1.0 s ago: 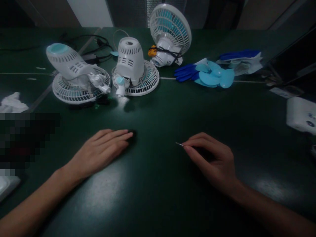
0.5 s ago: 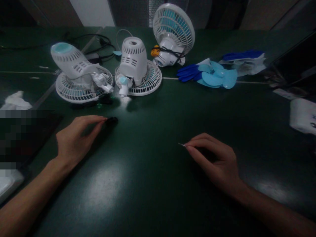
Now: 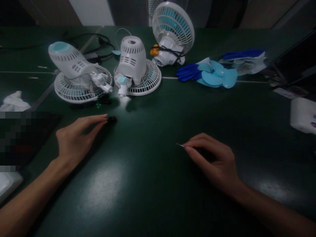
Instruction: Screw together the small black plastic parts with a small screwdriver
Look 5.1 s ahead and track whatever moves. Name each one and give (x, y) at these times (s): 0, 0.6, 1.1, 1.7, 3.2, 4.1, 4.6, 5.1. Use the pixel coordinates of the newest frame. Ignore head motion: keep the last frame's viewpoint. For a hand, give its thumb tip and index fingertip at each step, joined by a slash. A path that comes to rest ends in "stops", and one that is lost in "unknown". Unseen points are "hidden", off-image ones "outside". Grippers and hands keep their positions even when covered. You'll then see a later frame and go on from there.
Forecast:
small thin screwdriver: (182, 145) (181, 146) (181, 146) (181, 146) (178, 147) (171, 161) (169, 163) (166, 159)
small black plastic part: (112, 120) (112, 118) (88, 107) hidden hidden hidden hidden hidden
small black plastic part: hidden hidden hidden hidden (95, 107) (157, 160) (158, 163) (160, 166)
tiny green circuit board: (98, 105) (98, 105) (98, 105) hidden (96, 105) (158, 159) (159, 163) (160, 157)
left hand: (106, 124)/(106, 117) (107, 122)/(107, 115) (85, 109)/(82, 105) (92, 115)/(93, 112) (96, 113)/(91, 108) (157, 164)/(162, 158) (161, 166)/(163, 161) (162, 170)/(168, 151)
right hand: (188, 150)/(185, 148) (188, 150)/(184, 148) (188, 150)/(184, 149) (187, 150)/(183, 149) (186, 151)/(181, 149) (179, 163)/(174, 162) (176, 166)/(172, 164) (175, 163)/(170, 161)

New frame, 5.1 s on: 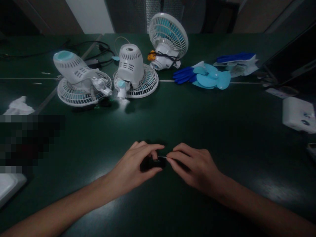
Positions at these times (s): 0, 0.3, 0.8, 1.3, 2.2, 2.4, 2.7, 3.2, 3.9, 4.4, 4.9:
small thin screwdriver: (163, 157) (168, 150) stops
small black plastic part: (157, 164) (157, 163) (151, 153) (138, 138) (105, 115) (105, 115) (105, 115) (105, 115) (107, 115) (108, 114) (123, 125)
tiny green circuit board: (157, 156) (157, 153) (158, 149) (138, 125) hidden hidden hidden hidden hidden hidden hidden
left hand: (159, 168)/(165, 150) (157, 170)/(162, 148) (148, 158)/(153, 151) (132, 143)/(138, 136) (98, 114)/(100, 109) (99, 114)/(99, 109) (99, 113)/(96, 107) (97, 112)/(94, 112) (103, 118)/(100, 114) (103, 116)/(100, 112) (120, 129)/(118, 125)
right hand: (171, 161)/(167, 159) (176, 153)/(172, 152) stops

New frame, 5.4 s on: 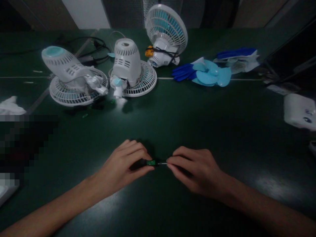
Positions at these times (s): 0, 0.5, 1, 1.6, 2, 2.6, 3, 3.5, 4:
small thin screwdriver: (163, 164) (161, 167) (160, 178) (173, 155) stops
small black plastic part: (153, 163) (153, 168) (156, 169) (159, 177) (111, 120) (99, 111) stops
left hand: (151, 169)/(151, 163) (156, 174)/(156, 168) (156, 173)/(156, 167) (152, 190)/(156, 182) (109, 125)/(109, 118) (93, 111)/(93, 109) (93, 112)/(93, 110) (92, 116)/(95, 113) (91, 113)/(90, 110)
right hand: (172, 166)/(168, 165) (169, 169)/(166, 167) (171, 180)/(167, 177) (182, 156)/(177, 156) stops

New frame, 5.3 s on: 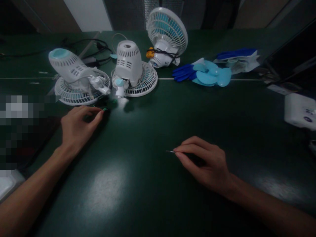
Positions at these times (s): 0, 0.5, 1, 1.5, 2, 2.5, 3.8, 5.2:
small thin screwdriver: (172, 151) (171, 151) (169, 154) (164, 168) (166, 169) (165, 171) (160, 175) (164, 168)
small black plastic part: (106, 111) (106, 112) (151, 158) (157, 173) (157, 172) (156, 172) (153, 172) (152, 164)
left hand: (102, 114)/(101, 111) (105, 115)/(102, 111) (146, 162)/(149, 159) (155, 177)/(158, 174) (155, 176)/(156, 172) (155, 176)/(156, 172) (156, 176)/(155, 172) (146, 168)/(155, 164)
right hand: (180, 154)/(175, 153) (180, 154)/(175, 152) (178, 157)/(173, 156) (174, 169)/(169, 169) (175, 168)/(172, 172) (173, 172)/(171, 173) (170, 176)/(167, 176) (173, 167)/(168, 168)

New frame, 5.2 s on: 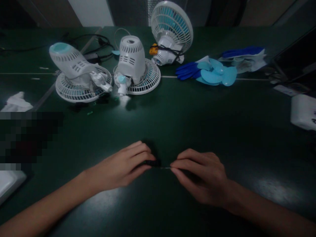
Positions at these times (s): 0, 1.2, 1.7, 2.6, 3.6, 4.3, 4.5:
small thin screwdriver: (167, 168) (167, 168) (166, 167) (163, 163) stops
small black plastic part: (155, 163) (103, 103) hidden hidden hidden hidden hidden
left hand: (149, 167)/(158, 163) (99, 113)/(98, 102) (100, 106)/(93, 93) (103, 102)/(103, 99) (101, 103)/(102, 99) stops
right hand: (176, 168)/(171, 168) (176, 169)/(173, 169) (174, 169)/(171, 168) (170, 165)/(168, 165) stops

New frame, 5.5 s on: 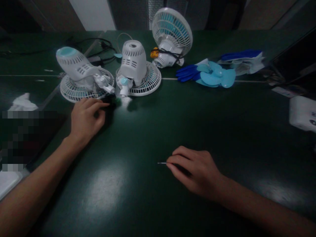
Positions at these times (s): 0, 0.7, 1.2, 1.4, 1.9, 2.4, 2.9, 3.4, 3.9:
left hand: (102, 109)/(108, 106) (106, 110)/(109, 106) (108, 110)/(108, 106) stops

